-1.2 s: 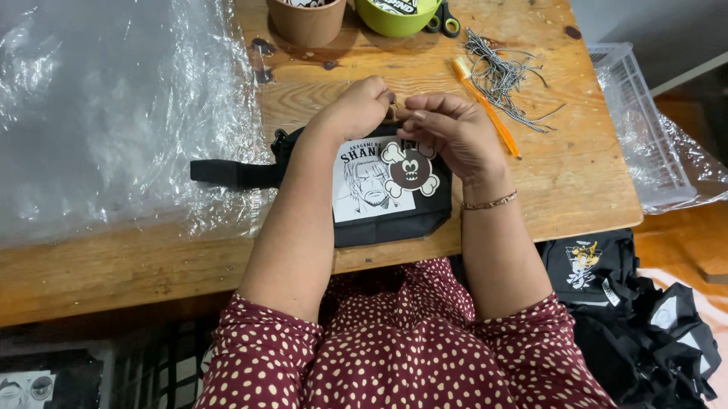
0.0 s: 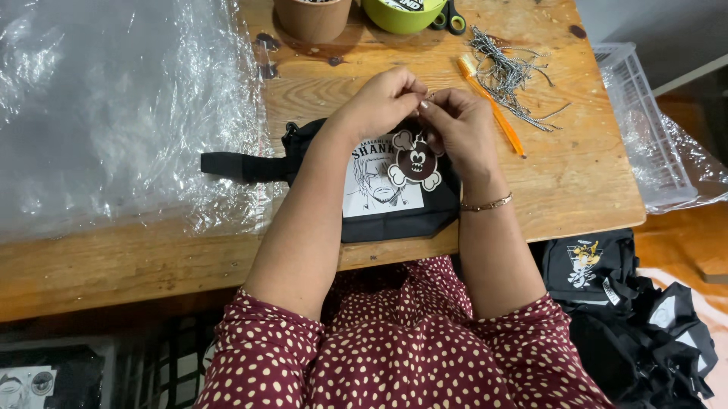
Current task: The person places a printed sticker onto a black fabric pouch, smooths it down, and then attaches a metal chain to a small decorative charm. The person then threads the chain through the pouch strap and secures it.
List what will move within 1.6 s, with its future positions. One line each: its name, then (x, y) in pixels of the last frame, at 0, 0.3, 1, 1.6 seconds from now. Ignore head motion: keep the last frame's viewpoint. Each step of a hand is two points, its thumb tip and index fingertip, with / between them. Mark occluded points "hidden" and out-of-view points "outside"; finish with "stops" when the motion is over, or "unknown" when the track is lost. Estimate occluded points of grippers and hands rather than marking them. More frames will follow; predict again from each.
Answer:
left hand: (418, 98)/(425, 96) (425, 126)/(410, 121) (423, 112)/(418, 117) (426, 114)/(408, 119)
right hand: (418, 103)/(424, 115) (422, 98)/(421, 105) (387, 159)/(423, 123) (408, 146)/(421, 132)

